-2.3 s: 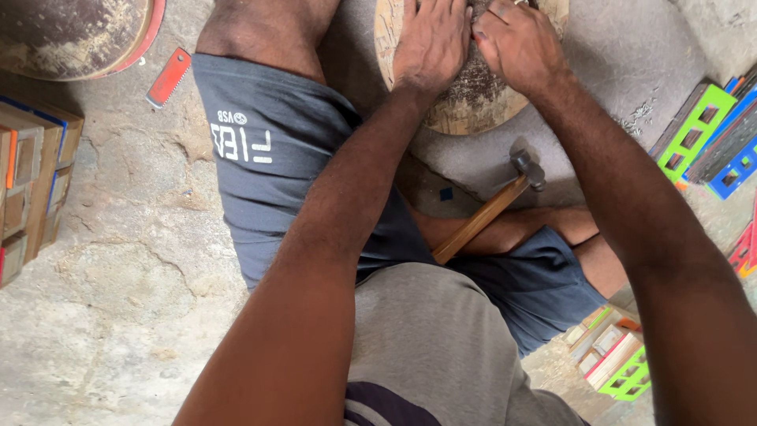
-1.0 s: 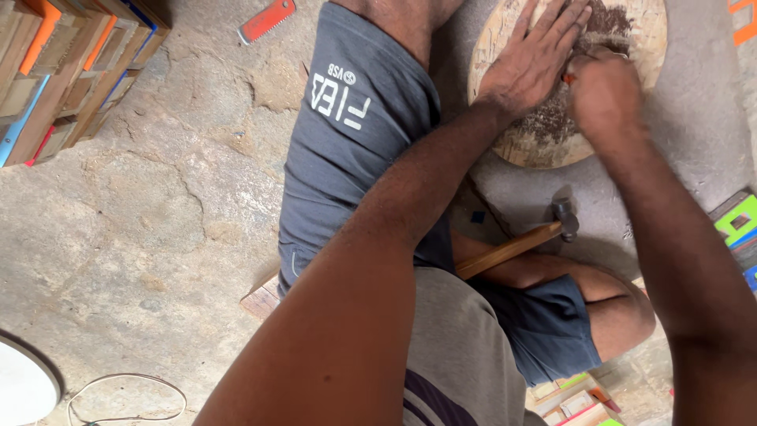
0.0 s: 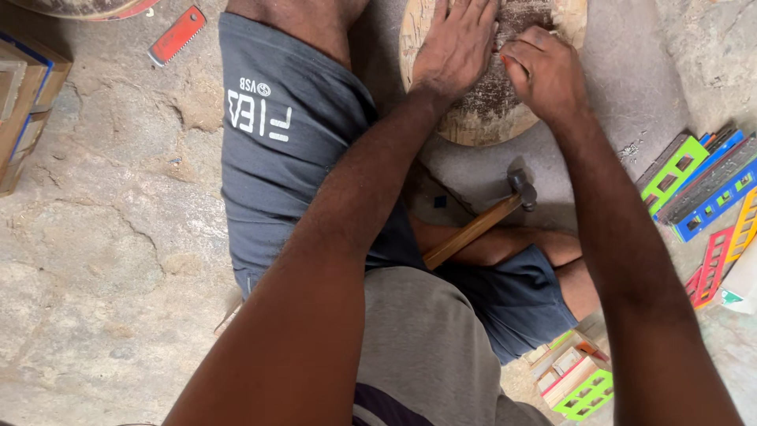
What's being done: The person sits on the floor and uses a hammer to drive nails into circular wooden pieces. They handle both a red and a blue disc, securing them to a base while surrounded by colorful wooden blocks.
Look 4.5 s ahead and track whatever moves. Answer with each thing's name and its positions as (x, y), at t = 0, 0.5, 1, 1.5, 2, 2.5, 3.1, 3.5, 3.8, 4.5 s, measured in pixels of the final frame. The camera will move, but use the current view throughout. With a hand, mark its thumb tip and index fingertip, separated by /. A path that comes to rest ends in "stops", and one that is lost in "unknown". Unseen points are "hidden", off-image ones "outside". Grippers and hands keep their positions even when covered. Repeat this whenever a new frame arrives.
worn round wooden disc: (494, 50) (494, 50) (494, 50) (494, 50) (494, 50) (494, 50) (502, 55) (553, 66) (636, 179) (587, 405)
left hand: (492, 25)/outside (488, 31)/outside (484, 24)/outside (488, 24)/outside (482, 27)/outside (482, 33)/outside outside outside (570, 125)/(553, 106) outside
right hand: (510, 59)/(506, 55) (502, 59)/(506, 47) (512, 51)/(508, 44) (504, 53)/(506, 46) (508, 44)/(505, 42) (518, 55)/(515, 47) (555, 129)/(564, 125) (565, 129)/(557, 120) (678, 223)/(662, 207) (587, 329)/(591, 322)

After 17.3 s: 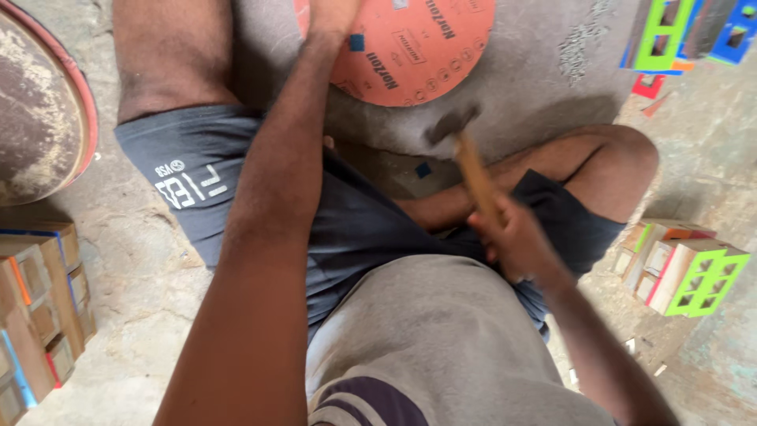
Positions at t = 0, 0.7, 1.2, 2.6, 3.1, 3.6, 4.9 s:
worn round wooden disc: hidden (635, 229) (635, 229) (562, 215) (623, 222) hidden hidden
blue sanding disc with red back: (399, 24) (399, 24) (408, 7) (288, 63) outside outside (352, 13)
hammer with wooden handle: (477, 183) (470, 201) (466, 213) stops
small flat red cutter: hidden outside outside hidden hidden (155, 246) (155, 246)
right hand: (470, 219)/(473, 201) (336, 106)/(342, 47) (423, 91)/(420, 69) (607, 256)/(587, 249) (666, 279)/(682, 272) unknown

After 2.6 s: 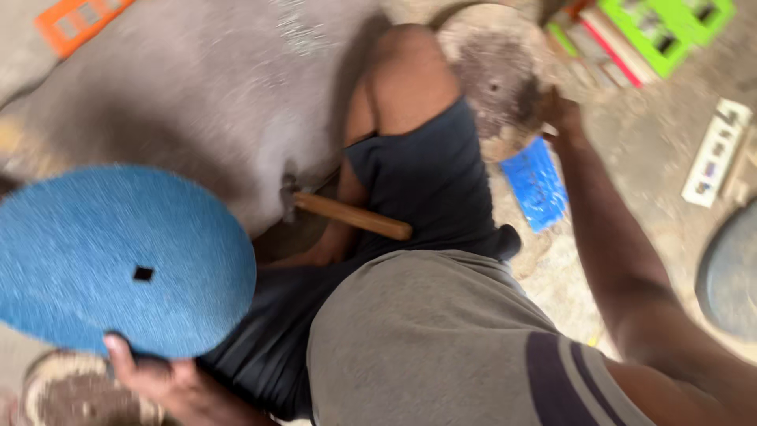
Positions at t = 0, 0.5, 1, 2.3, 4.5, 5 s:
worn round wooden disc: (493, 85) (533, 36) hidden hidden hidden hidden
blue sanding disc with red back: (124, 263) (15, 280) outside (139, 193) (153, 188) (164, 186)
left hand: (112, 342)/(109, 303) (27, 359)/(27, 311) (20, 379)/(13, 339) (135, 210)/(73, 227) unknown
right hand: (552, 78)/(539, 89) (599, 47)/(612, 20) unknown

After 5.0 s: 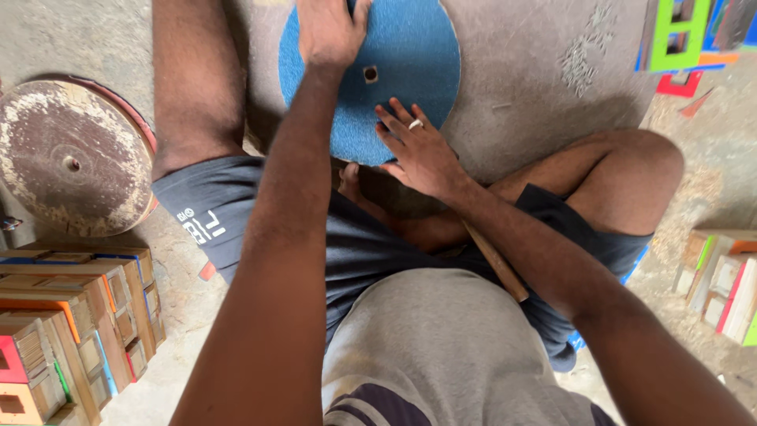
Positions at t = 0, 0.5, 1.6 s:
left hand: outside outside (365, 2)/outside
right hand: (384, 172)/(380, 128) (371, 50)/(378, 23) (478, 29)/outside

